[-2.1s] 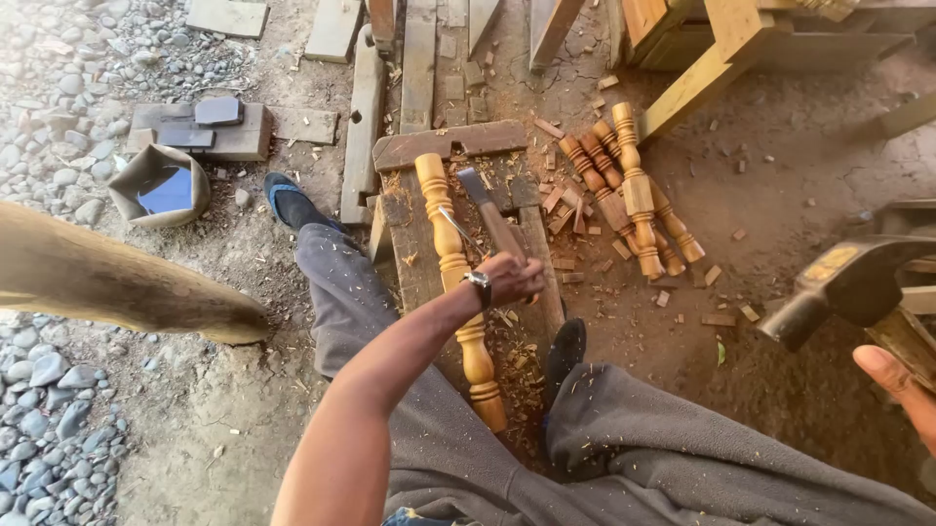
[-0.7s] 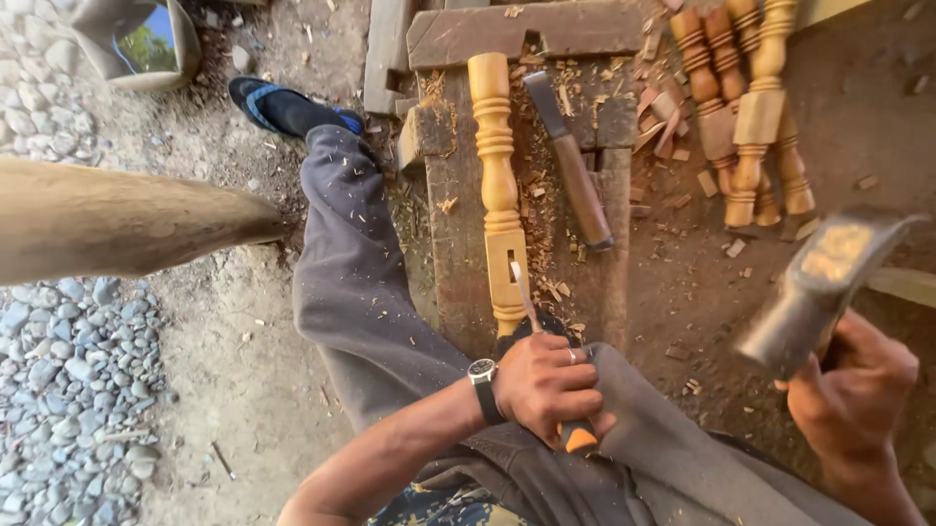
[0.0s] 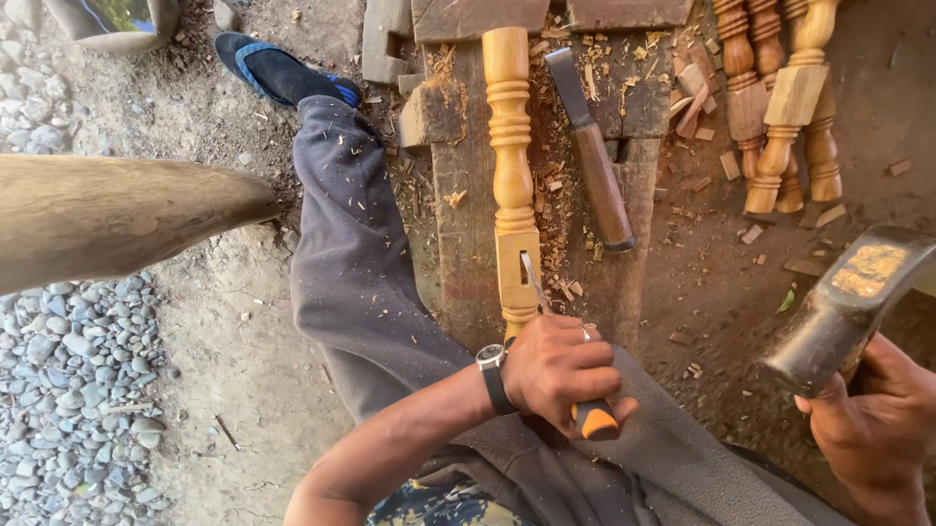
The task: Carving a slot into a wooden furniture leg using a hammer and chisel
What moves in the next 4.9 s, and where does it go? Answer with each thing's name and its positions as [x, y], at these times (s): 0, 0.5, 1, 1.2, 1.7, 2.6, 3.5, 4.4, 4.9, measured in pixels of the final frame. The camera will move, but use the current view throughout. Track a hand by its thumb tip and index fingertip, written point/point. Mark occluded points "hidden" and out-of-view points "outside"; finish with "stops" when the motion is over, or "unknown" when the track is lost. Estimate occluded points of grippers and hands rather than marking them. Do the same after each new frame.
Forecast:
claw hammer with wooden handle: [856, 351] [860, 345] [658, 379] [672, 429] [631, 343] [690, 301] [740, 320] [729, 243] [798, 242]
narrow chisel with orange and black handle: [565, 351] [573, 348] [542, 336] [532, 311] [525, 301] [543, 251] [528, 234] [542, 264] [532, 174]
left hand: [629, 392]/[591, 388] [642, 399]/[608, 390] [593, 345]/[575, 340] [575, 315]/[556, 320] [558, 340]/[544, 306] [583, 242]/[553, 254] [580, 224]/[558, 224] [585, 223]/[570, 241] [580, 155]/[571, 153]
right hand: [801, 363]/[799, 368] [821, 369]/[807, 362] [678, 410]/[724, 395] [675, 443]/[713, 421] [643, 370]/[677, 373] [684, 332]/[693, 355] [723, 357]/[727, 376] [676, 286]/[699, 291] [742, 280]/[770, 300]

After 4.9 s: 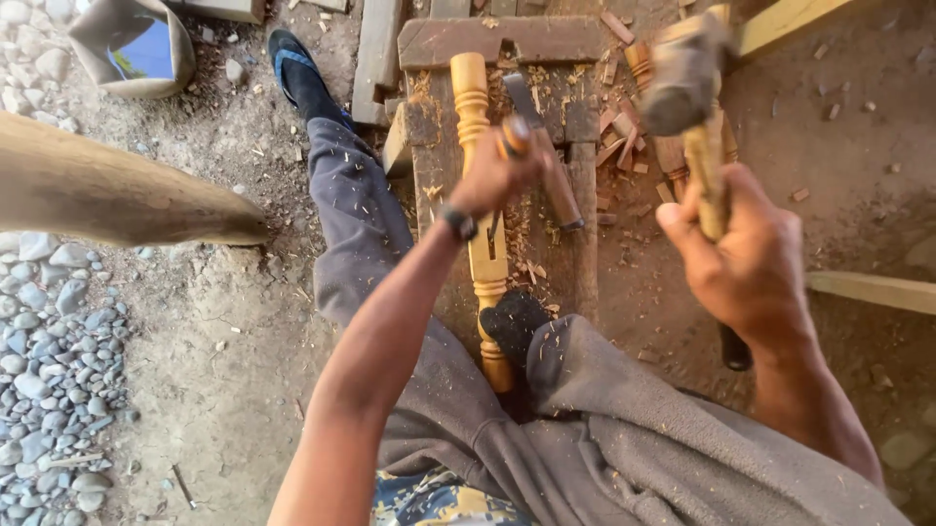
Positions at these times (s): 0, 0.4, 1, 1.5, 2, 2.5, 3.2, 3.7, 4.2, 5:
claw hammer with wooden handle: [705, 172] [723, 212] [726, 203] [624, 188] [649, 231] [658, 231] [654, 239] [657, 244] [842, 269] [629, 255]
narrow chisel with orange and black handle: [506, 168] [503, 173] [516, 185] [516, 225] [495, 175] [487, 173] [468, 197] [471, 206] [509, 246] [509, 245]
left hand: [544, 150]/[537, 150] [544, 167]/[526, 175] [560, 183]/[535, 192] [556, 210]/[546, 216] [528, 171]/[507, 180] [528, 168]/[511, 178] [512, 202]/[498, 211] [514, 203]/[496, 221] [551, 251]/[530, 260] [547, 255]/[555, 245]
right hand: [671, 213]/[692, 223] [681, 234]/[704, 243] [699, 220]/[716, 231] [650, 222]/[660, 217] [626, 258]/[640, 262] [638, 265]/[654, 273] [634, 269]/[652, 278] [634, 273]/[652, 279] [750, 281]/[765, 302] [665, 283]/[667, 262]

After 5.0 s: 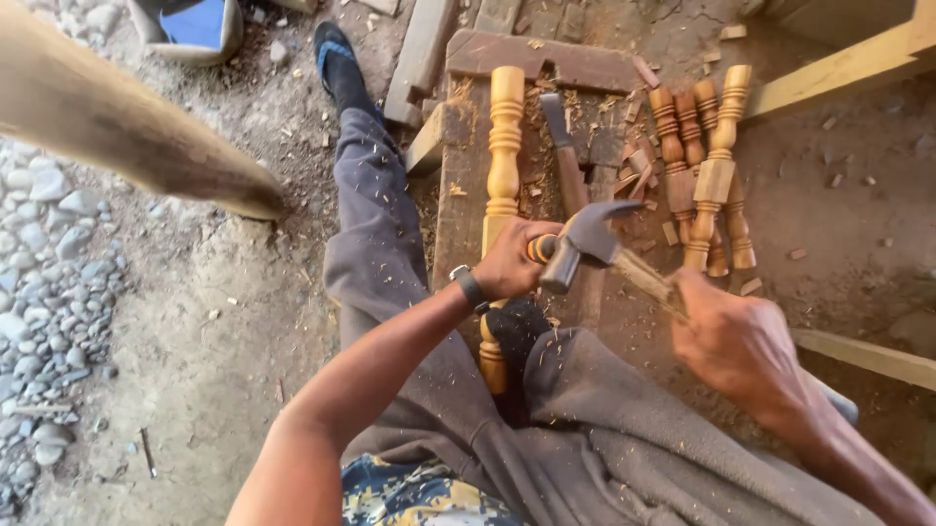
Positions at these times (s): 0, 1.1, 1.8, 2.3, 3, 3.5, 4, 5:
claw hammer with wooden handle: [643, 275] [672, 279] [626, 258] [636, 263] [613, 214] [597, 179] [716, 231] [672, 294]
narrow chisel with orange and black handle: [532, 250] [534, 207] [531, 232] [538, 236] [525, 191] [521, 195] [527, 200] [506, 228]
left hand: [567, 264]/[576, 255] [569, 219]/[548, 224] [566, 248]/[557, 248] [578, 249]/[563, 249] [555, 182]/[551, 179] [547, 191]/[554, 169] [559, 216]/[541, 216] [548, 235]/[521, 250]
right hand: [675, 305]/[679, 286] [649, 305]/[662, 305] [668, 277]/[666, 259] [700, 265]/[703, 243] [662, 199]/[660, 198] [647, 216]/[643, 216] [685, 275]/[694, 243] [640, 304]/[649, 316]

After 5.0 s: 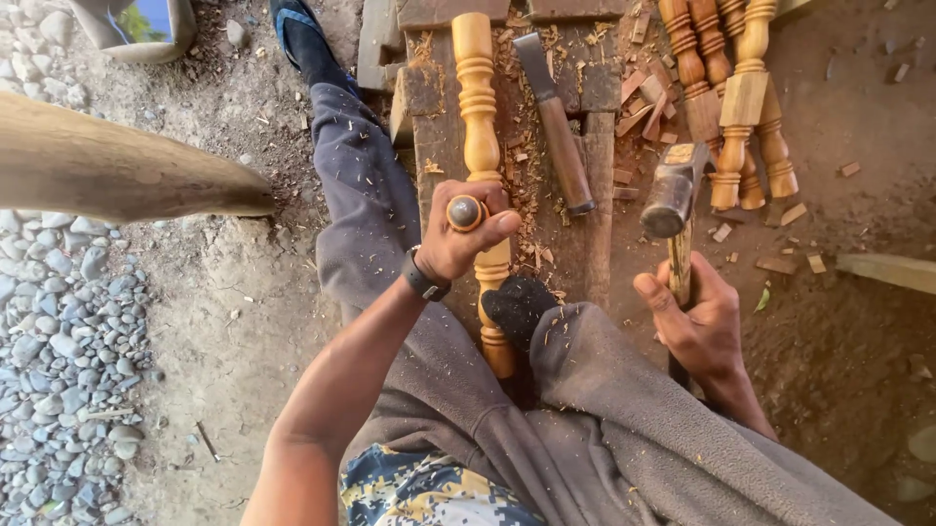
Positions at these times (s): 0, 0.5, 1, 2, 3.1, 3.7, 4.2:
claw hammer with wooden handle: [679, 263] [722, 242] [645, 237] [630, 272] [667, 278] stops
narrow chisel with orange and black handle: [469, 219] [507, 232] [506, 236] [500, 264] [506, 335] [469, 238] [511, 252]
left hand: [517, 223]/[491, 240] [551, 251]/[528, 253] [543, 251]/[528, 250] [538, 262]/[517, 283] [519, 377]/[515, 368] [511, 239]/[495, 241] [547, 264]/[531, 264]
right hand: [642, 278]/[654, 289] [671, 274]/[697, 276] [675, 281]/[682, 265] [623, 315]/[640, 308] [649, 314]/[671, 326] [647, 316]/[663, 318] [647, 318]/[663, 322]

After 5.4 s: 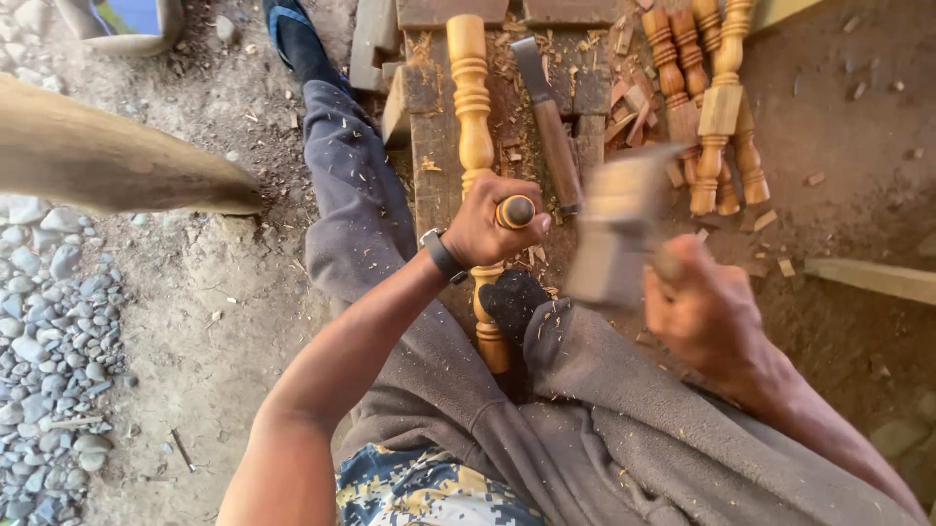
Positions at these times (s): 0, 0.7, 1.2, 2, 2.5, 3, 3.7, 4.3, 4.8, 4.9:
claw hammer with wooden handle: [658, 263] [639, 236] [630, 253] [820, 46] [702, 79] [581, 60] [628, 218] [647, 229] [763, 217] [891, 297]
narrow chisel with orange and black handle: [507, 216] [508, 231] [512, 227] [491, 151] [487, 140] [490, 150] [494, 159] [463, 166] [504, 209] [510, 220]
left hand: [546, 227]/[528, 233] [550, 246]/[536, 244] [552, 261]/[548, 246] [520, 125]/[514, 133] [512, 120]/[510, 120] [518, 131]/[513, 135] [525, 141]/[514, 153] [537, 178]/[525, 189] [544, 222]/[522, 232] [549, 230]/[525, 237]
right hand: [650, 280]/[659, 267] [669, 256]/[684, 253] [662, 272]/[673, 276] [730, 65]/[759, 56] [659, 54]/[638, 62] [616, 104]/[612, 90] [603, 260]/[619, 266] [617, 260]/[632, 262] [706, 251]/[727, 253] [828, 250]/[855, 250]

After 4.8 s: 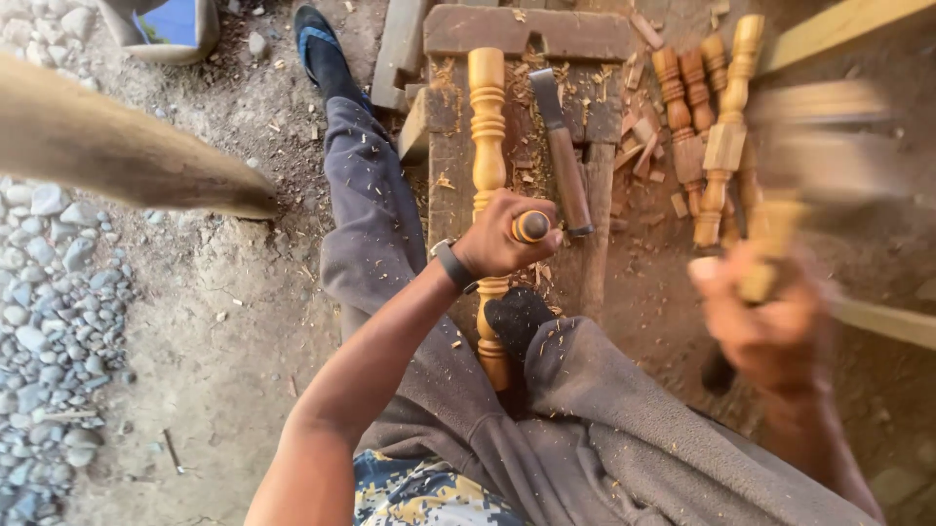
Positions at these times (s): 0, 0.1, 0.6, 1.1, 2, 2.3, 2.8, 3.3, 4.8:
claw hammer with wooden handle: [771, 248] [894, 330] [901, 347] [663, 255] [676, 263] [680, 259] [622, 263] [628, 275] [694, 259]
narrow chisel with orange and black handle: [521, 229] [526, 240] [529, 246] [513, 187] [497, 183] [521, 206] [523, 236] [521, 250] [514, 180]
left hand: [559, 243]/[537, 251] [563, 251]/[540, 257] [564, 259]/[543, 263] [544, 166]/[536, 185] [541, 181]/[523, 197] [557, 211]/[542, 219] [560, 254]/[540, 254] [553, 275]/[546, 267] [551, 173]/[537, 179]
right hand: [715, 279]/[735, 281] [832, 283]/[858, 283] [761, 289]/[780, 316] [636, 280]/[654, 291] [644, 294]/[660, 303] [647, 289]/[665, 299] [691, 279]/[701, 297] [669, 283]/[676, 294] [663, 289]/[685, 302]

